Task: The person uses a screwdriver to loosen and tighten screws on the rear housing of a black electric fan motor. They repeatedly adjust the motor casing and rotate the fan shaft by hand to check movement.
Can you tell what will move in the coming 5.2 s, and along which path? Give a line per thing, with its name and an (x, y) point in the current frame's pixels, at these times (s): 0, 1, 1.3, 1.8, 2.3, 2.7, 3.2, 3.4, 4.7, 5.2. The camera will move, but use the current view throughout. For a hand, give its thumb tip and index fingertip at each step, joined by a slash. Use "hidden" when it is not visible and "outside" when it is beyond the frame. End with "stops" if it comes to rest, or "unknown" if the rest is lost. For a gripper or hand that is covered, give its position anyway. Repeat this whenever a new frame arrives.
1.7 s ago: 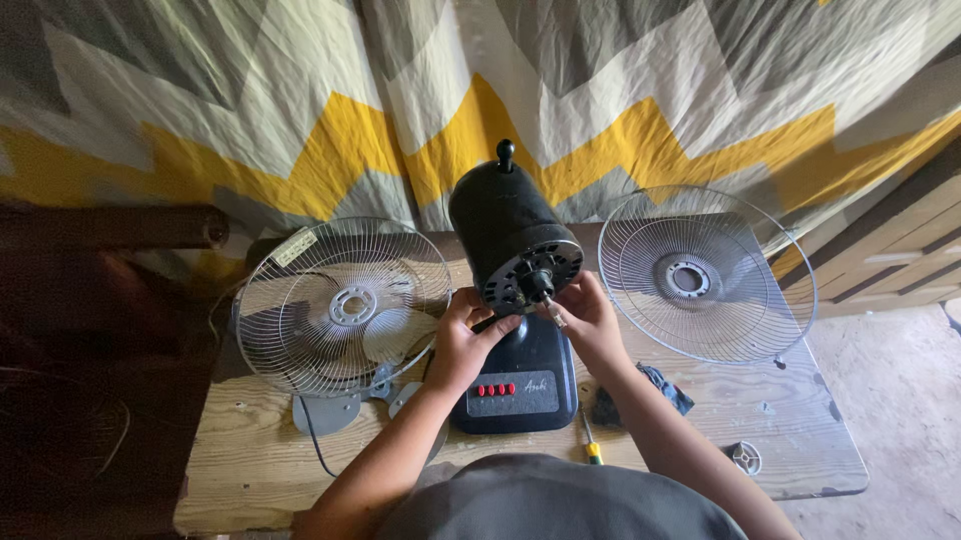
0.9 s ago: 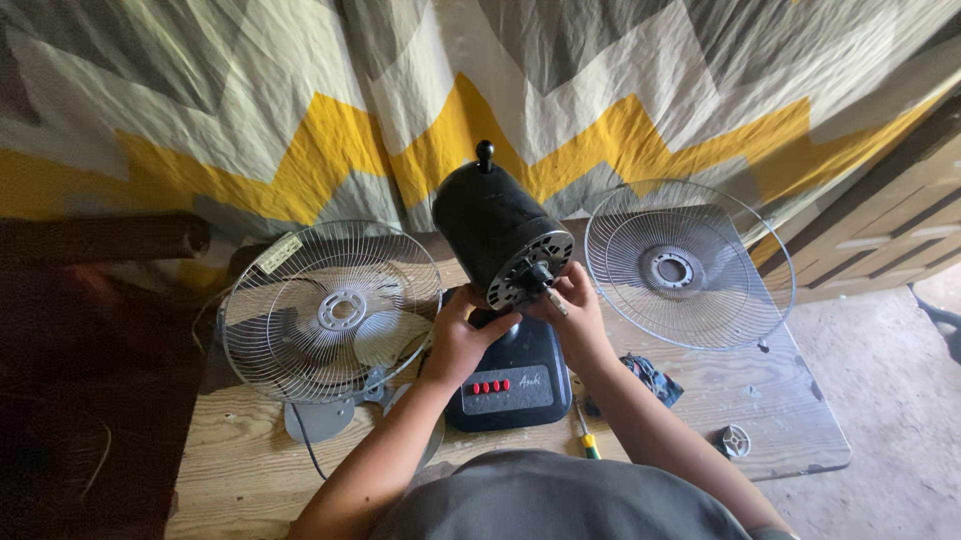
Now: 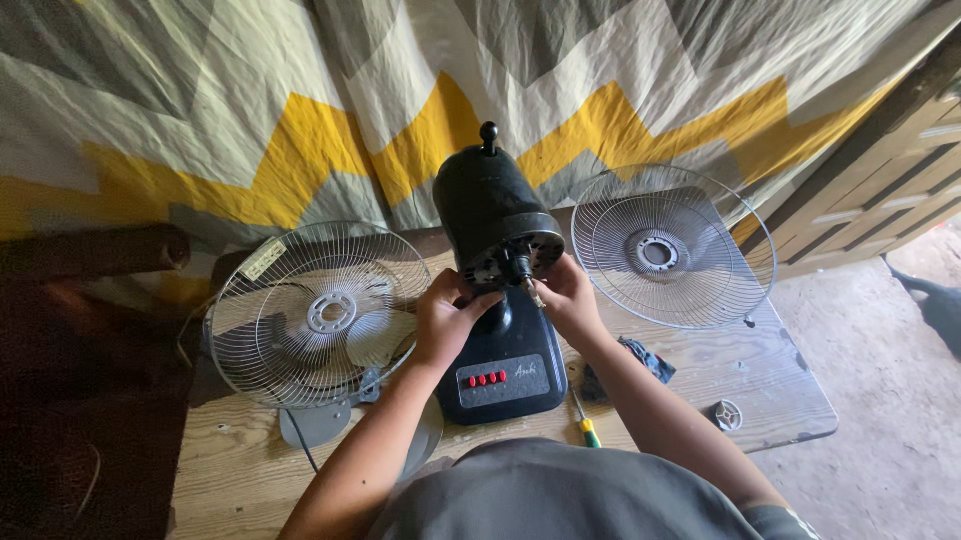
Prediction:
green and yellow screwdriver: (586, 426) (586, 426) (586, 426) (586, 426) (586, 426) (586, 426) hidden hidden (578, 406) (580, 423)
left hand: (496, 297)/(471, 297) (484, 292)/(474, 188) (482, 285)/(447, 239) (493, 293)/(489, 193) (499, 271)/(488, 194) (499, 272)/(487, 192) (503, 273)/(488, 192) (501, 268)/(487, 191) (483, 290)/(489, 200) (487, 290)/(488, 203)
right hand: (527, 281)/(531, 260) (555, 305)/(549, 293) (570, 329)/(565, 320) (518, 311)/(522, 285) (513, 308)/(519, 294) (517, 304)/(524, 288) (466, 344)/(485, 274) (464, 335)/(484, 268) (563, 424)/(563, 408) (577, 442)/(602, 424)

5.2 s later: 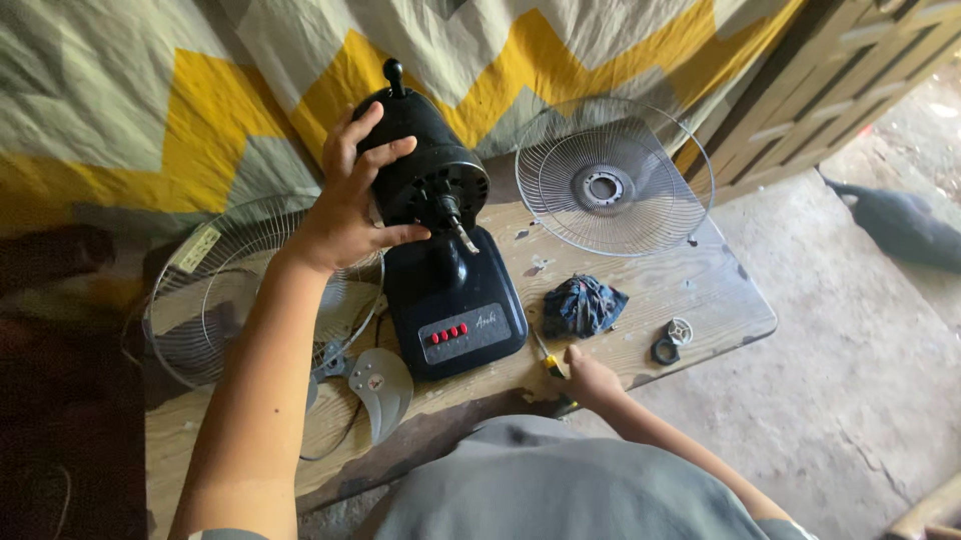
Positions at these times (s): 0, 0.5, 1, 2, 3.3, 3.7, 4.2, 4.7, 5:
green and yellow screwdriver: (553, 366) (565, 346) (502, 298) (512, 259) (509, 239) (513, 233) (531, 232) (528, 239) (527, 242)
left hand: (431, 240)/(415, 146) (431, 229)/(414, 143) (427, 221)/(412, 137) (423, 226)/(413, 145) (419, 231)/(410, 145) (458, 188)/(436, 84) (448, 181)/(442, 120) stops
right hand: (550, 382)/(571, 362) (563, 360)/(568, 343) (503, 326)/(504, 290) (509, 291)/(514, 249) (512, 276)/(521, 237) (519, 272)/(515, 248) (542, 262)/(575, 238) (550, 260)/(581, 234) (557, 268)/(569, 244)

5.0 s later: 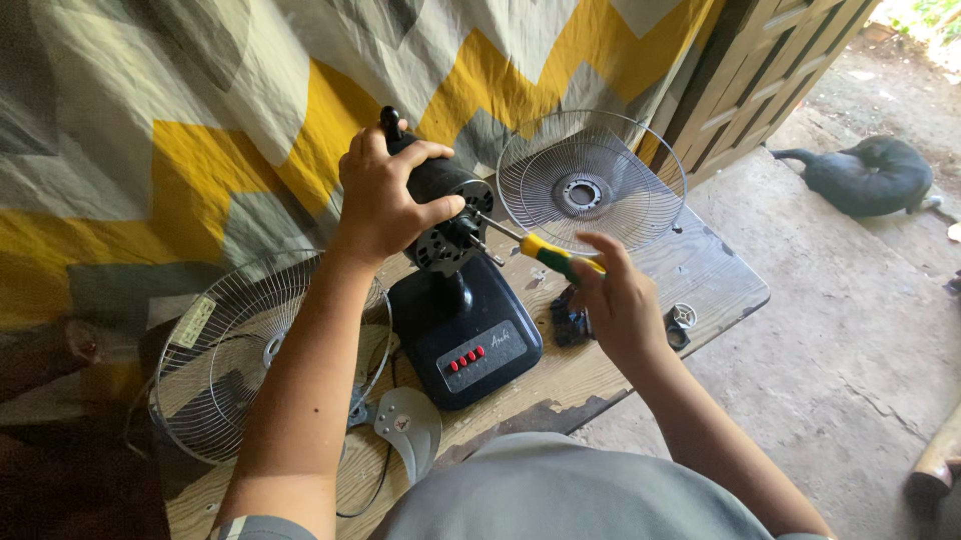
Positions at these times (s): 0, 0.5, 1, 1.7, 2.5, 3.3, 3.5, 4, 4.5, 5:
green and yellow screwdriver: (536, 249) (538, 244) (541, 238) (542, 241) (542, 239) (541, 235) (540, 241) (541, 234) (538, 250) (560, 255)
right hand: (575, 264)/(580, 241) (571, 266)/(582, 253) (572, 254)/(587, 222) (575, 271)/(599, 245) (586, 249)/(596, 220) (582, 252)/(590, 250) (570, 261)/(585, 254) (561, 254)/(581, 229) (571, 255)/(556, 256) (596, 265)/(571, 270)

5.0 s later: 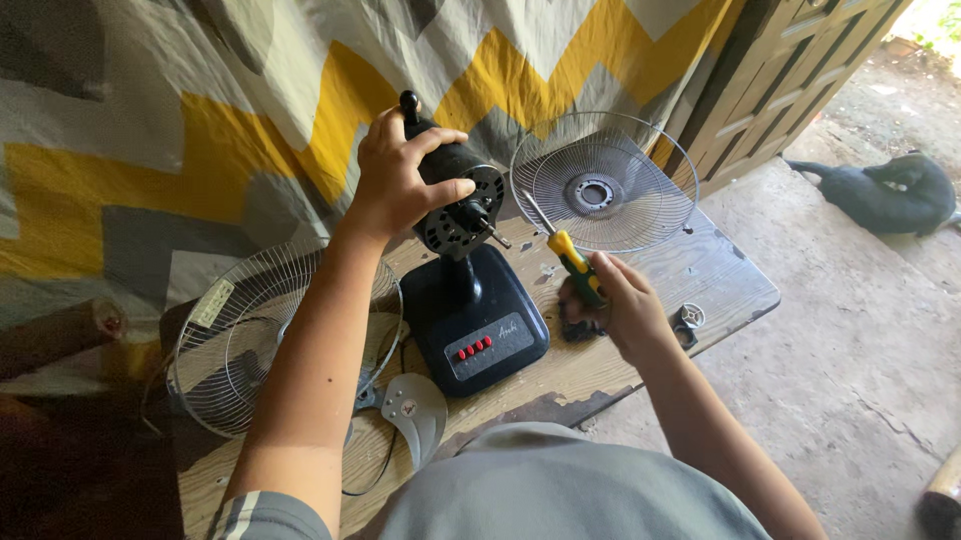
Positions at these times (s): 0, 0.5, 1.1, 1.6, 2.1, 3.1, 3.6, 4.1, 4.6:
green and yellow screwdriver: (565, 249) (567, 218) (524, 183) (520, 179) (525, 164) (543, 188) (536, 275) (509, 271) (503, 269)
black fan motor body on its stand: (443, 166) (431, 165) (427, 157) (424, 157) (425, 161) (434, 156) stops
left hand: (471, 190)/(460, 136) (452, 207)/(418, 146) (453, 232)/(449, 217) (448, 228)/(443, 222) (459, 227)/(380, 141) (467, 237)/(407, 136) stops
right hand: (600, 258)/(576, 264) (532, 237)/(548, 233) (489, 200)/(505, 193) (485, 200)/(503, 191) (486, 195)/(496, 174) (511, 207)/(518, 194) (543, 306)/(555, 275) (521, 304)/(520, 264) (514, 303)/(514, 265)

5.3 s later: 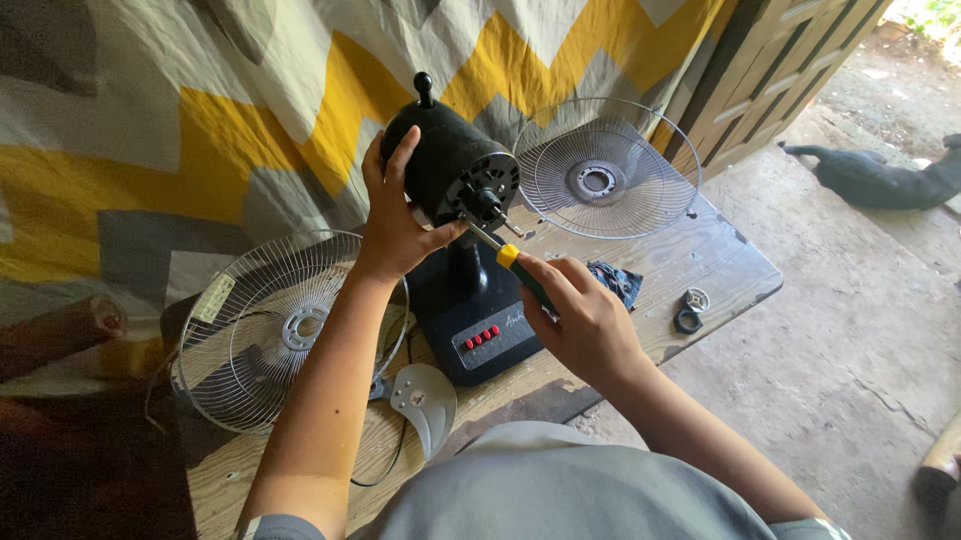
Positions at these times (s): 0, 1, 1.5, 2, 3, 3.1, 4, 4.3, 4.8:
green and yellow screwdriver: (512, 261) (505, 251) (504, 266) (507, 268) (501, 277) (504, 276) (511, 271) stops
left hand: (474, 225)/(410, 126) (471, 227)/(406, 128) (473, 229)/(406, 129) (427, 145)/(391, 67) (450, 129)/(427, 100) stops
right hand: (522, 295)/(521, 258) (525, 285)/(514, 263) (521, 302)/(542, 265) (519, 304)/(523, 271) (507, 303)/(522, 285) (510, 295)/(520, 277) (534, 264)/(502, 278) (528, 271)/(518, 274) (530, 271)/(518, 274)

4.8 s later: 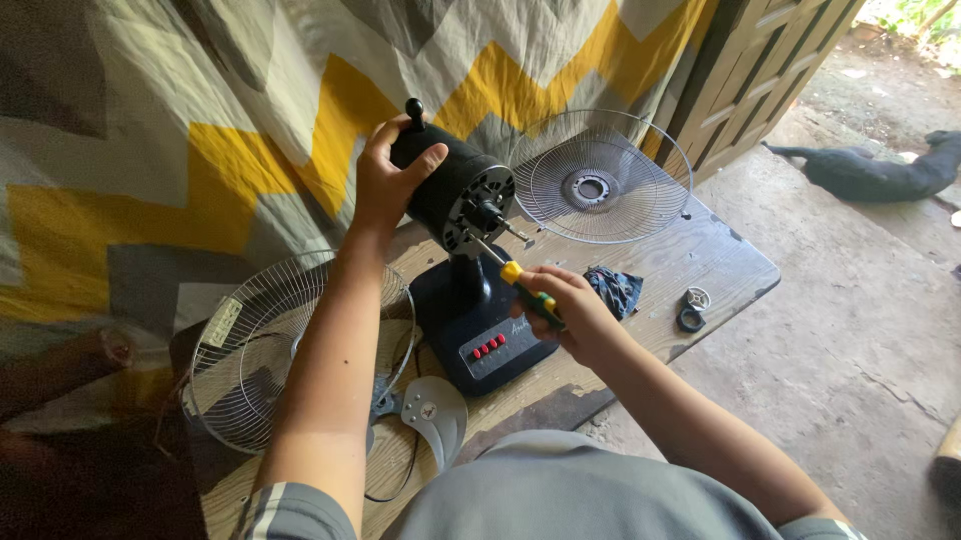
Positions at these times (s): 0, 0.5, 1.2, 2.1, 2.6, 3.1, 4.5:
green and yellow screwdriver: (515, 276) (526, 280) (605, 332) (624, 319) stops
round black vented motor cover: (479, 208) (479, 208) (479, 208) (480, 203) (475, 200) (489, 208) (530, 246)
left hand: (443, 149)/(425, 121) (397, 186)/(367, 162) (480, 261)/(415, 238) (477, 235)/(435, 225) (463, 229)/(426, 223) (480, 241)/(447, 226) (503, 279)/(490, 267)
right hand: (529, 276)/(517, 281) (536, 282)/(524, 290) (601, 346)/(610, 330) (504, 199)/(492, 159) (504, 206)/(505, 162) (520, 214)/(524, 172) (551, 235)/(561, 200)

